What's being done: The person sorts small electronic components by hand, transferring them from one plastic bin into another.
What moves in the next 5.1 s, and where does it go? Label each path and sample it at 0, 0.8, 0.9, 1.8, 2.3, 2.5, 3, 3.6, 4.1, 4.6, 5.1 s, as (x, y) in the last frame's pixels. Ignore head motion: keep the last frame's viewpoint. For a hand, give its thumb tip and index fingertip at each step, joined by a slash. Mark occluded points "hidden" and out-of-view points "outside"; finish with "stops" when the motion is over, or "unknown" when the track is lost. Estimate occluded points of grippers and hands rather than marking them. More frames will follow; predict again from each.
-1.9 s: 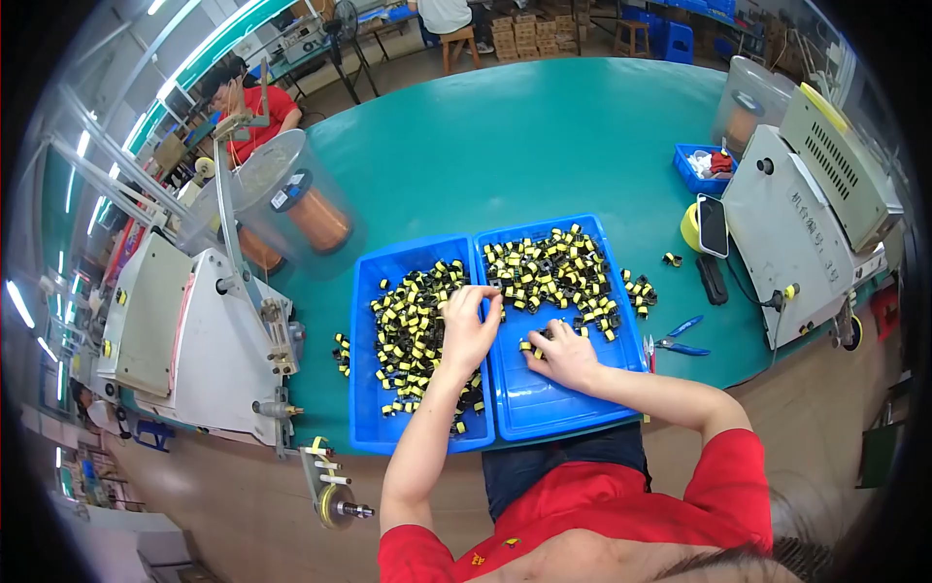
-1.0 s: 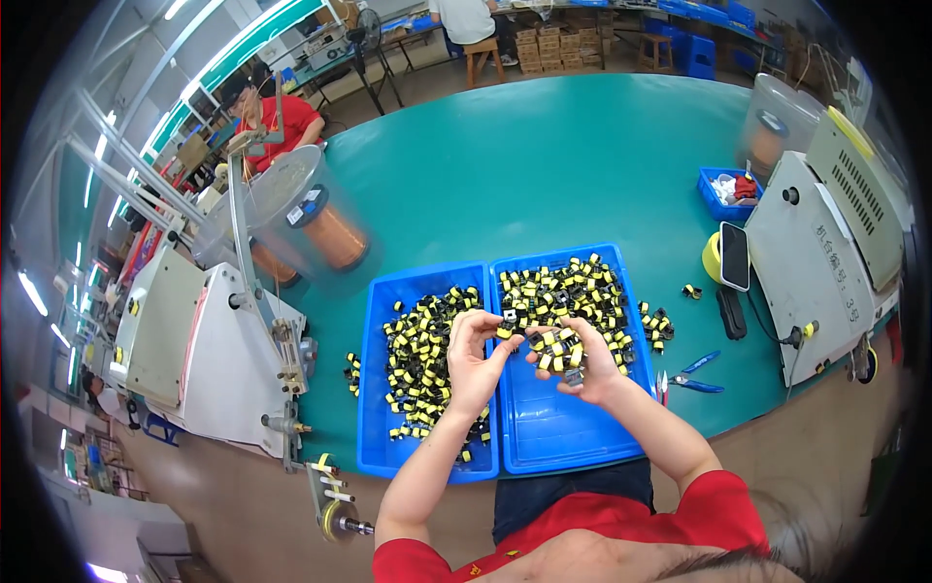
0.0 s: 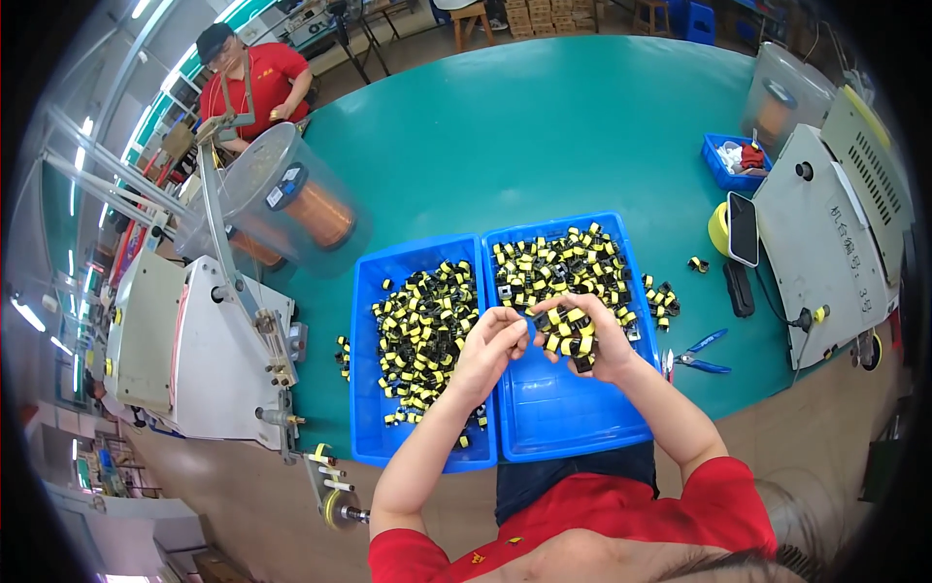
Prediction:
handful of yellow and black components: (568, 334) (570, 331) (567, 334) (562, 335) (559, 338) (558, 339) (562, 345) (563, 346) (567, 331) (564, 345) (566, 357)
few yellow and black components: (511, 320) (512, 321) (504, 330) (509, 330) (513, 335) (509, 332) (495, 331) (498, 333) (501, 334) (497, 332) (509, 343)
left hand: (512, 320)/(524, 312) (522, 325)/(515, 297) (524, 331)/(515, 305) (532, 329)/(525, 314) (520, 315)/(526, 308) (503, 307)/(524, 307) (526, 326)/(518, 319) (534, 348)/(547, 322) (506, 317)/(519, 294) (493, 314)/(518, 298) (532, 334)/(524, 326)
right hand: (573, 289)/(535, 307) (575, 286)/(534, 303) (569, 291)/(528, 308) (568, 293)/(544, 310) (553, 304)/(545, 316) (555, 302)/(541, 317) (549, 311)/(540, 326) (554, 307)/(541, 328) (572, 298)/(543, 306) (562, 295)/(526, 296) (557, 308)/(522, 298)

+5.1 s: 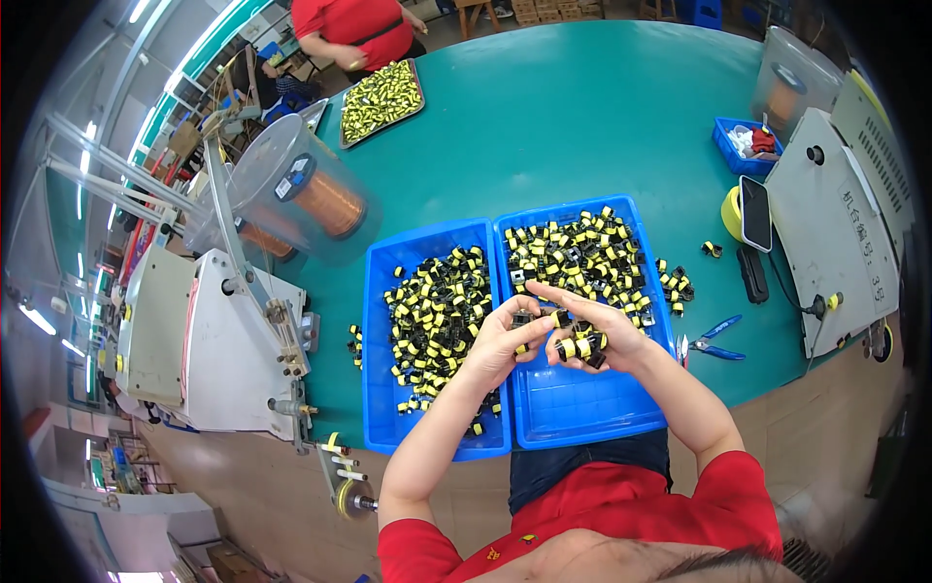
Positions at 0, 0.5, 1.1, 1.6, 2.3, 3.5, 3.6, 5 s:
handful of yellow and black components: (580, 343) (579, 313) (577, 320) (570, 314) (579, 314) hidden hidden hidden
few yellow and black components: (521, 329) (506, 312) (436, 290) hidden hidden hidden hidden hidden
few yellow and black components: hidden hidden hidden hidden (532, 300) (525, 318) (520, 318) (528, 319)
left hand: (545, 320)/(536, 311) (519, 300)/(522, 282) (459, 277)/(452, 271) (552, 325)/(535, 292) (518, 304)/(535, 280) (516, 291)/(542, 298) (510, 290)/(538, 296) (560, 326)/(552, 300)
right hand: (569, 292)/(534, 283) (573, 295)/(550, 283) (566, 310)/(551, 283) (558, 321)/(543, 294) (571, 290)/(556, 288) (547, 366)/(549, 349) (552, 325)/(554, 309) (580, 282)/(549, 289)

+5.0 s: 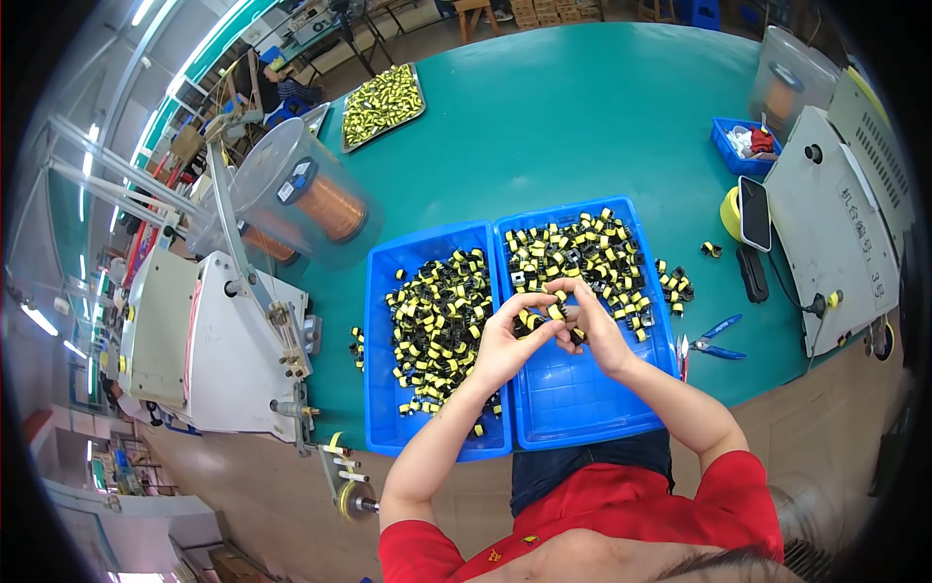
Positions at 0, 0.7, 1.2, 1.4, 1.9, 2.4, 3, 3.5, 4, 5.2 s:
handful of yellow and black components: hidden hidden hidden hidden hidden hidden hidden (540, 276) (549, 297) (552, 349)
few yellow and black components: (529, 321) (523, 321) (528, 337) (526, 331) (521, 330) (515, 321) (429, 290) hidden hidden hidden
left hand: (560, 327)/(553, 301) (507, 289)/(540, 295) (538, 307)/(545, 302) (525, 301)/(544, 301) (542, 311)/(545, 304) (523, 298)/(533, 302) (438, 274)/(432, 271) (451, 274)/(448, 271) (461, 275)/(458, 274) (471, 279)/(467, 277)
right hand: (580, 283)/(549, 291) (571, 287)/(562, 274) (563, 296)/(544, 284) (553, 316)/(546, 290) (554, 321)/(555, 294) (555, 320)/(552, 297) (546, 352)/(539, 306) (530, 318)/(526, 278) (532, 335)/(531, 300) (535, 370)/(540, 341)

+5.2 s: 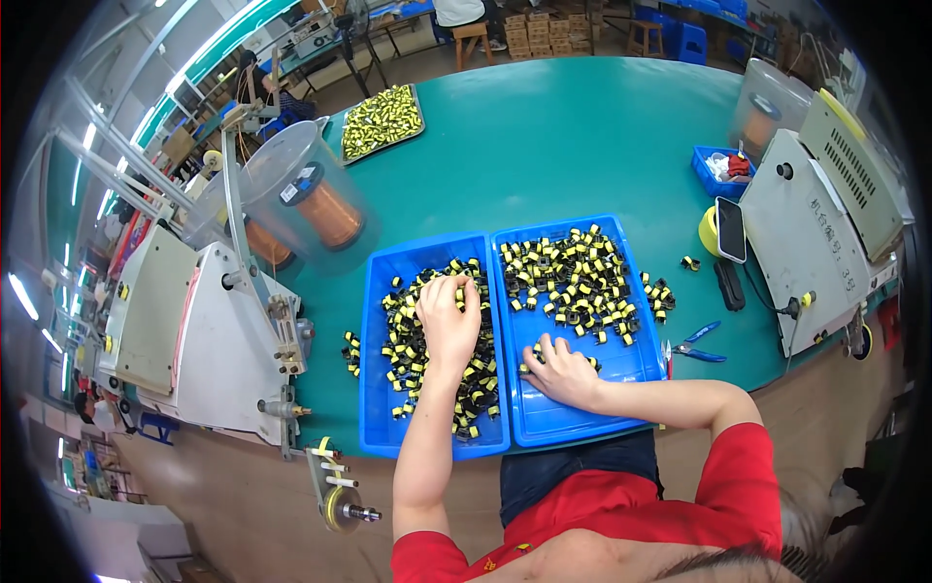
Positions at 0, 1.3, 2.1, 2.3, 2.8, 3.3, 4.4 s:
handful of yellow and black components: (542, 356) (542, 353) (570, 319) (571, 330) (573, 333) (571, 334) (593, 310)
few yellow and black components: hidden hidden hidden hidden (528, 308) (534, 315) (566, 333)
left hand: (470, 283)/(466, 282) (477, 285)/(472, 284) (531, 311)/(529, 300) (541, 319)/(536, 307) (530, 314)/(525, 284) (529, 318)/(538, 295) (557, 334)/(568, 319)
right hand: (525, 377)/(531, 348) (525, 375)/(530, 349) (573, 275)/(544, 296) (572, 287)/(546, 307) (574, 292)/(545, 312) (569, 299)/(541, 313) (611, 277)/(586, 280)

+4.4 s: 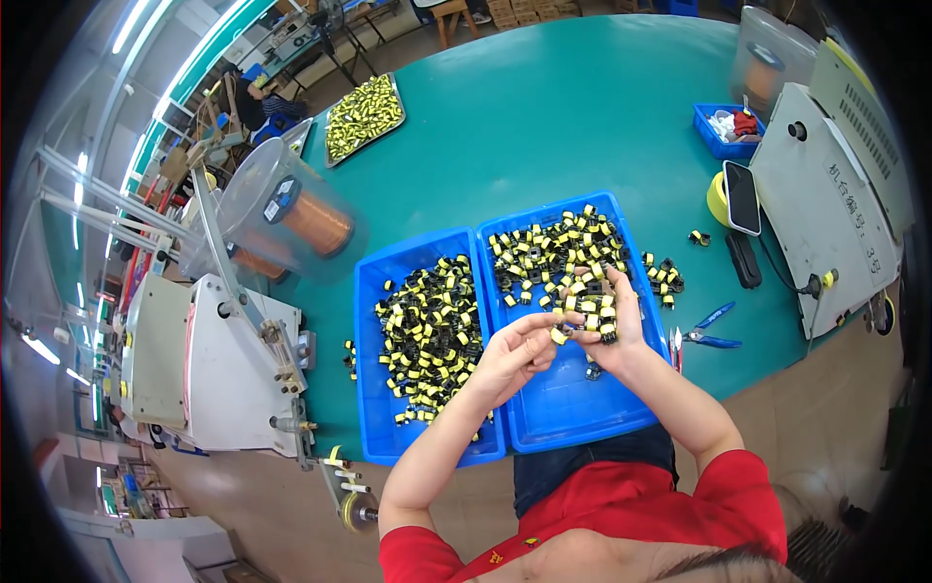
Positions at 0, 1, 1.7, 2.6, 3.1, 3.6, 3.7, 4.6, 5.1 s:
handful of yellow and black components: (590, 303) (559, 357) (558, 349) (566, 341) (563, 341) (568, 338) (568, 340) (562, 353) (576, 332)
few yellow and black components: (559, 334) (500, 317) (502, 320) (506, 308) (456, 306) hidden hidden hidden hidden
few yellow and black components: hidden hidden hidden hidden hidden (530, 309) (526, 310) (516, 331) (509, 324)
left hand: (548, 337)/(561, 317) (527, 318)/(522, 295) (525, 319)/(518, 307) (512, 314)/(513, 289) (481, 301)/(471, 283) (524, 318)/(527, 296) (518, 316)/(523, 294) (542, 330)/(542, 312) (500, 302)/(531, 298)
right hand: (608, 266)/(581, 270) (550, 305)/(526, 333) (550, 314)/(524, 305) (554, 305)/(541, 307) (553, 307)/(535, 311) (564, 299)/(544, 308) (564, 299)/(541, 310) (552, 302)/(533, 284) (571, 288)/(539, 286)

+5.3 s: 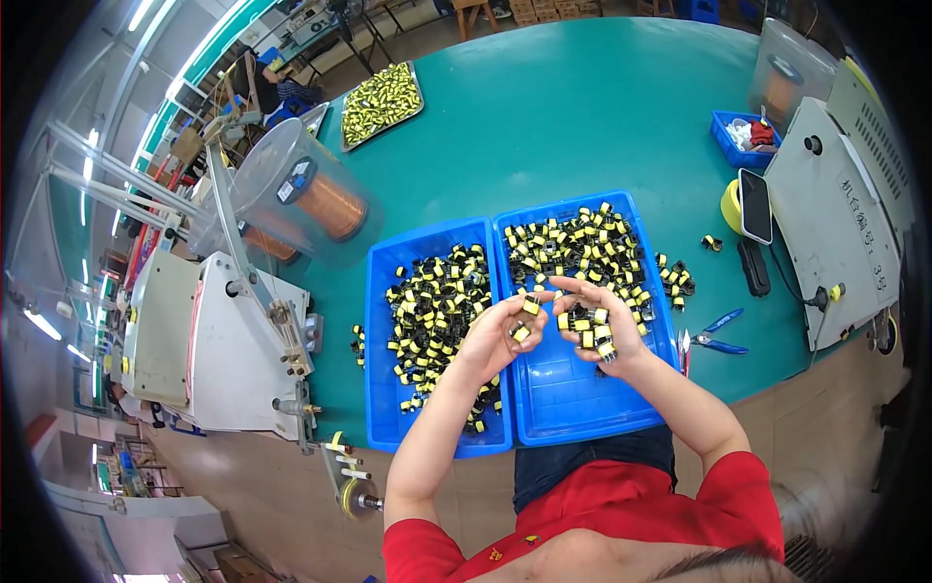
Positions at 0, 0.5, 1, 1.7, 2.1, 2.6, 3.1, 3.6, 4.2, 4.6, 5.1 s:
handful of yellow and black components: (588, 328) (589, 326) (582, 317) (572, 325) (583, 328) (583, 328) (578, 333) (568, 323) (587, 323) stops
few yellow and black components: (524, 319) (532, 317) (528, 324) (531, 328) (528, 319) (526, 309) (474, 294) hidden hidden hidden hidden
few yellow and black components: hidden hidden hidden hidden hidden hidden hidden hidden (523, 301) (523, 323) (534, 319)
left hand: (520, 295)/(548, 295) (549, 314)/(546, 299) (519, 291)/(550, 304) (543, 309)/(550, 299) (528, 304)/(545, 288) (546, 311)/(540, 285) (485, 296)/(474, 276) (533, 306)/(521, 289) (510, 296)/(534, 286) (560, 329)/(547, 306) (538, 312)/(547, 294)
right hand: (586, 282)/(554, 279) (588, 287)/(557, 281) (582, 289)/(560, 294) (551, 322)/(550, 281) (572, 311)/(555, 291) (573, 302)/(558, 298) (563, 307)/(550, 311) (550, 326)/(536, 297) (582, 294)/(566, 299) (572, 298)/(560, 297) (565, 302)/(562, 302)

